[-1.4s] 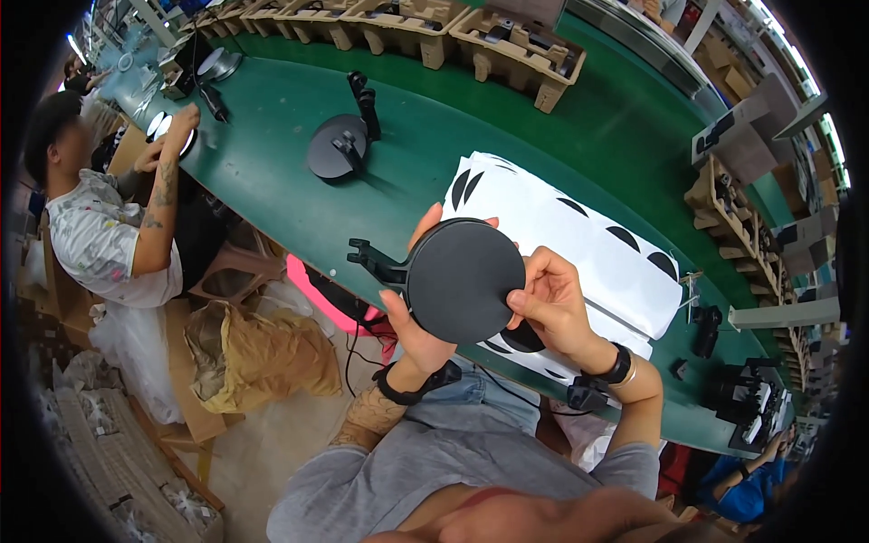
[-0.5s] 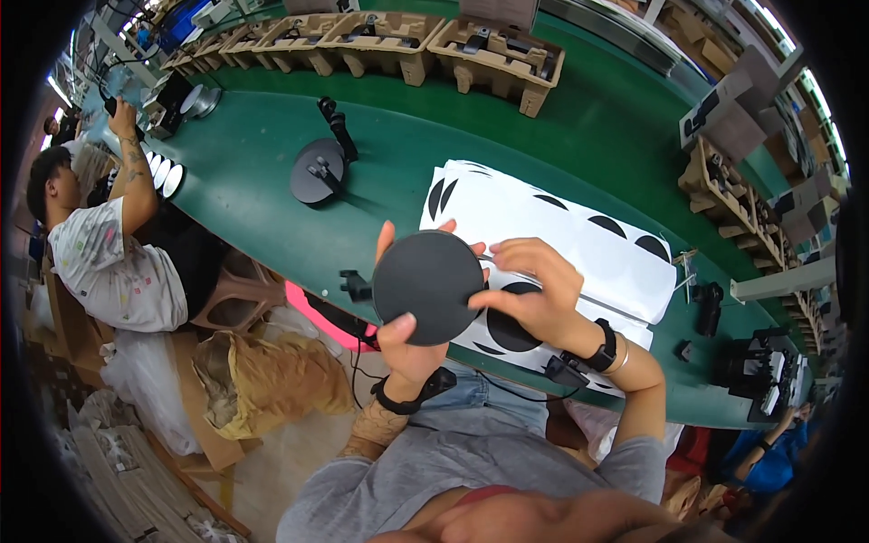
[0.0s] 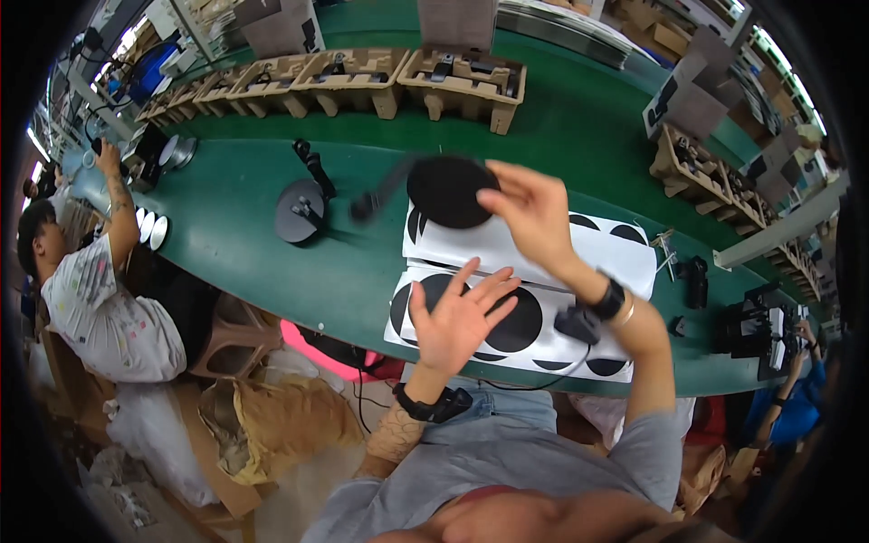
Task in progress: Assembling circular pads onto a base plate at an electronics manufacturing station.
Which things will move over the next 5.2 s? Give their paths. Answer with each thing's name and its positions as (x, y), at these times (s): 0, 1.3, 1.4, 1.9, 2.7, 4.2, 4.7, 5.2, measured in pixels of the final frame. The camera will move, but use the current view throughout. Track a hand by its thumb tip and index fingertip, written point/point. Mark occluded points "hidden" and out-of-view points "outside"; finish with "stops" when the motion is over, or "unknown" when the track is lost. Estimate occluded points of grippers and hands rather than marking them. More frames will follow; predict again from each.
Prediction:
round base plate with black arm: (299, 210) (299, 210) (299, 210) (299, 210) (299, 210) (299, 210) (329, 215) (512, 329)
black circular pad: (513, 320) (513, 320) (513, 320) (513, 320) (513, 320) (610, 287) (594, 307) (570, 353)
white backing sheet: (523, 244) (523, 244) (557, 239) (748, 285) (672, 391) hidden hidden hidden
left hand: (411, 284)/(474, 259) (477, 305)/(479, 275) (485, 306)/(477, 274) (525, 293)/(518, 271) (489, 306)/(492, 288) (379, 257)/(336, 216) (358, 244)/(340, 202) (457, 341)/(496, 280)
right hand: (483, 201)/(483, 169) (493, 236)/(504, 180) (544, 294)/(569, 245) (719, 338)/(737, 344) (690, 392)/(694, 384) (617, 292)/(627, 291) (586, 314)/(594, 311) (571, 349)/(578, 341)

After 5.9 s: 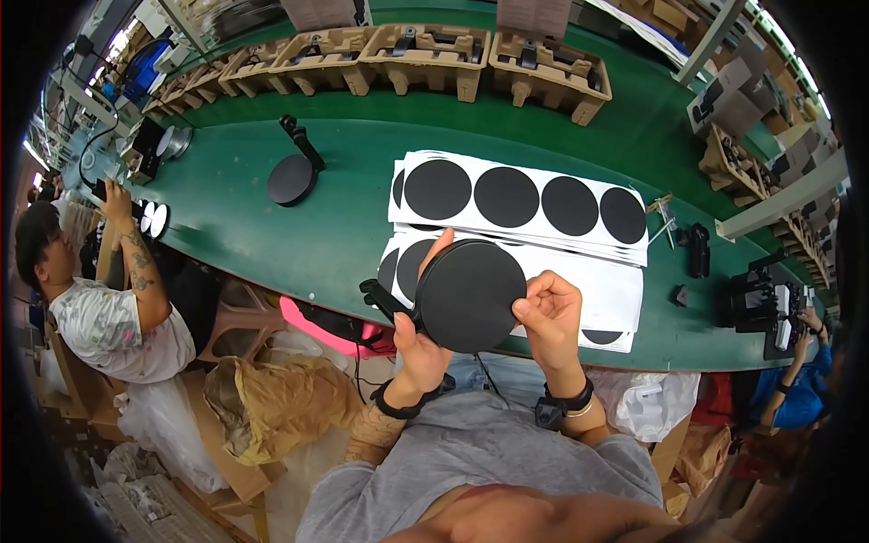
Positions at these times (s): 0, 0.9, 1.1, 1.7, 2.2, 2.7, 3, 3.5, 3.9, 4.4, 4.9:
round base plate with black arm: (467, 293) (449, 282) (439, 280) (381, 86) hidden hidden hidden hidden hidden hidden hidden
black circular pad: (472, 297) (444, 282) (439, 278) (383, 86) hidden hidden hidden hidden hidden hidden hidden
round base plate with black arm: (291, 179) (291, 179) (291, 179) (291, 179) (291, 179) (291, 179) (291, 179) (291, 179) (291, 179) (292, 174) (395, 275)
black circular pad: (411, 270) (411, 270) (411, 270) (411, 270) (411, 270) (411, 270) (411, 270) (398, 269) (493, 281) (502, 254) (475, 289)
left hand: (383, 312)/(441, 236) (449, 330)/(420, 234) (430, 317)/(414, 227) (446, 281)/(460, 241) (415, 269)/(447, 252) (417, 298)/(384, 242) (426, 302)/(381, 234) (417, 298)/(374, 231) (431, 315)/(398, 253) (312, 191)/(285, 154) (327, 262)/(394, 203)
right hand: (515, 302)/(523, 298) (480, 288)/(506, 263) (467, 324)/(465, 299) (401, 72)/(406, 51) (381, 43)/(403, 36) (378, 202)/(362, 186) (420, 271)/(406, 241) (407, 268)/(395, 245) (504, 272)/(517, 265) (518, 255)/(535, 239) (520, 289)/(538, 280)

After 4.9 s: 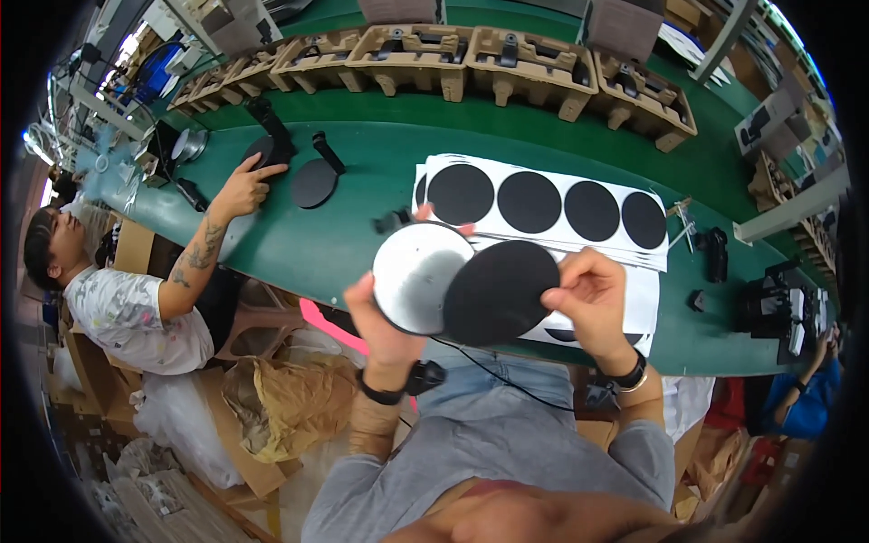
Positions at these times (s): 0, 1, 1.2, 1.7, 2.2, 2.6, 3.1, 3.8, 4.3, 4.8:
round base plate with black arm: (424, 278) (462, 300) (459, 302) (447, 275) (431, 276) (457, 268) (451, 266) (499, 273) (511, 261) (463, 236)
black circular pad: (501, 293) (465, 303) (463, 304) (449, 272) (431, 275) (467, 265) (462, 260) (498, 264) (517, 251) (481, 228)
white backing sheet: (554, 291) (554, 291) (554, 291) (554, 291) (554, 291) (554, 291) (554, 291) (480, 235) (519, 231) (548, 236)
left hand: (358, 265)/(423, 208) (418, 320)/(462, 219) (442, 337)/(461, 222) (406, 296)/(432, 212) (415, 318)/(404, 225) (467, 304)/(426, 225) (448, 289)/(418, 230) (523, 334)/(483, 233) (518, 323)/(476, 218) (445, 278)/(420, 195)
right hand: (544, 294)/(562, 286) (520, 307)/(536, 304) (514, 306)/(528, 303) (506, 302)/(533, 269) (480, 330)/(467, 317) (491, 309)/(484, 302) (576, 271)/(617, 250) (526, 309)/(513, 280) (548, 293)/(531, 264) (633, 268)/(626, 253)

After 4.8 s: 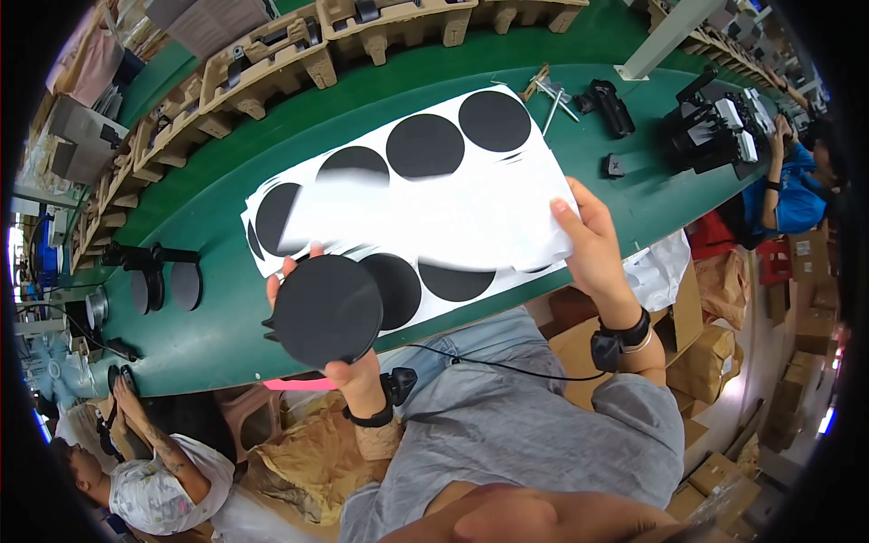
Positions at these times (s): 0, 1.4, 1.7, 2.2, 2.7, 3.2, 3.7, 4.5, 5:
round base plate with black arm: (327, 311) (344, 251) (342, 260) (358, 283) (363, 340) (367, 356) (338, 358) (305, 365) (315, 353)
black circular pad: (327, 311) (344, 249) (342, 258) (358, 283) (343, 343) (351, 362) (319, 363) (305, 365) (315, 353)
black circular pad: (494, 121) (494, 121) (491, 125) (630, 181) (402, 356) (392, 366) (360, 365) (369, 419) (370, 396)
left hand: (335, 372)/(272, 276) (327, 266)/(306, 221) (337, 264)/(312, 228) (369, 292)/(320, 239) (381, 368)/(302, 310) (405, 359)/(313, 340) (317, 402)/(273, 323) (273, 410)/(241, 347) (313, 394)/(252, 308)
right hand: (550, 199)/(534, 183) (487, 111)/(448, 103) (496, 115)/(466, 111) (629, 182)/(640, 170) (450, 307)/(473, 290) (424, 323)/(452, 293) (417, 311)/(434, 294) (468, 311)/(476, 288) (465, 287)/(479, 273)

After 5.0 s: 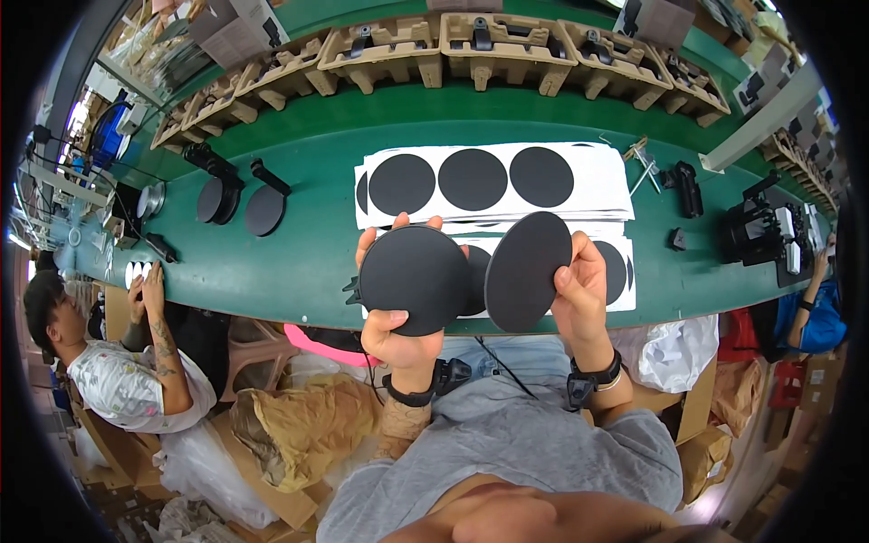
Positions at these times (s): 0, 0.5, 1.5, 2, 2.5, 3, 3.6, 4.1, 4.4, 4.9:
round base plate with black arm: (413, 280) (391, 70) hidden hidden hidden hidden hidden hidden hidden hidden
black circular pad: (413, 280) (391, 70) hidden hidden hidden hidden hidden hidden hidden hidden
round base plate with black arm: (263, 210) (263, 210) (263, 210) (263, 210) (269, 215) (299, 223) (395, 281) (388, 285) (390, 289) (362, 270)
black circular pad: (528, 271) (568, 210) (548, 226) (561, 238) (570, 232) (563, 233) (438, 286) (416, 290) (415, 292) (386, 271)
left hand: (397, 314)/(367, 224) (389, 62)/(387, 47) (459, 22)/(442, 8) (452, 71)/(403, 29) (294, 228)/(261, 197) (263, 218)/(290, 171) (335, 282)/(388, 207) (371, 312)/(378, 214) (392, 328)/(376, 224) (350, 302)/(354, 207)
right hand: (556, 268)/(567, 263) (593, 225)/(601, 225) (571, 240)/(585, 240) (590, 250)/(602, 251) (596, 245)/(607, 248) (585, 248)/(601, 247) (473, 285)/(495, 279) (463, 287)/(485, 281) (459, 282)/(479, 278) (436, 275)/(475, 252)

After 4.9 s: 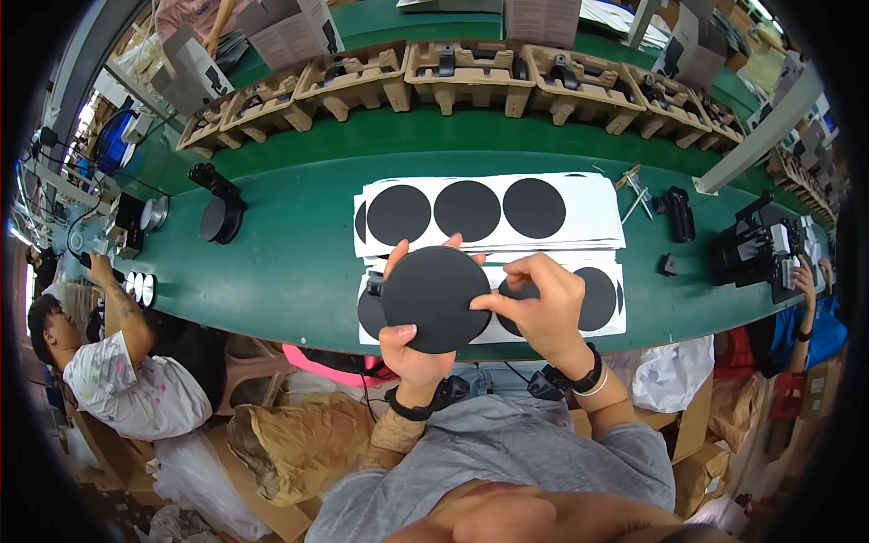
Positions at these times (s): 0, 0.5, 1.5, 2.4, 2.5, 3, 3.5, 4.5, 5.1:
round base plate with black arm: (436, 299) (439, 236) hidden hidden hidden hidden hidden hidden hidden
black circular pad: (436, 299) (437, 235) hidden hidden hidden hidden hidden hidden hidden
round base plate with black arm: (215, 220) (215, 220) (215, 220) (215, 220) (215, 220) (215, 220) (214, 228) (350, 328) (347, 334)
black circular pad: (534, 208) (534, 208) (534, 208) (511, 214) (508, 214) (545, 186) (575, 171) (415, 324) (415, 325)
left hand: (410, 329)/(407, 237) (440, 300)/(458, 239) (433, 284)/(447, 256) (416, 284)/(400, 251) (415, 285)/(398, 253) (415, 299)/(397, 265) (235, 227)/(204, 212) (321, 322)/(377, 258) (369, 356)/(390, 264)
right hand: (478, 302)/(513, 281) (478, 239)/(472, 211) (418, 62)/(427, 54) (509, 207)/(492, 195) (509, 208)/(491, 196) (552, 181)/(552, 172) (594, 166)/(603, 162) (449, 327)/(458, 319) (448, 329)/(464, 322)

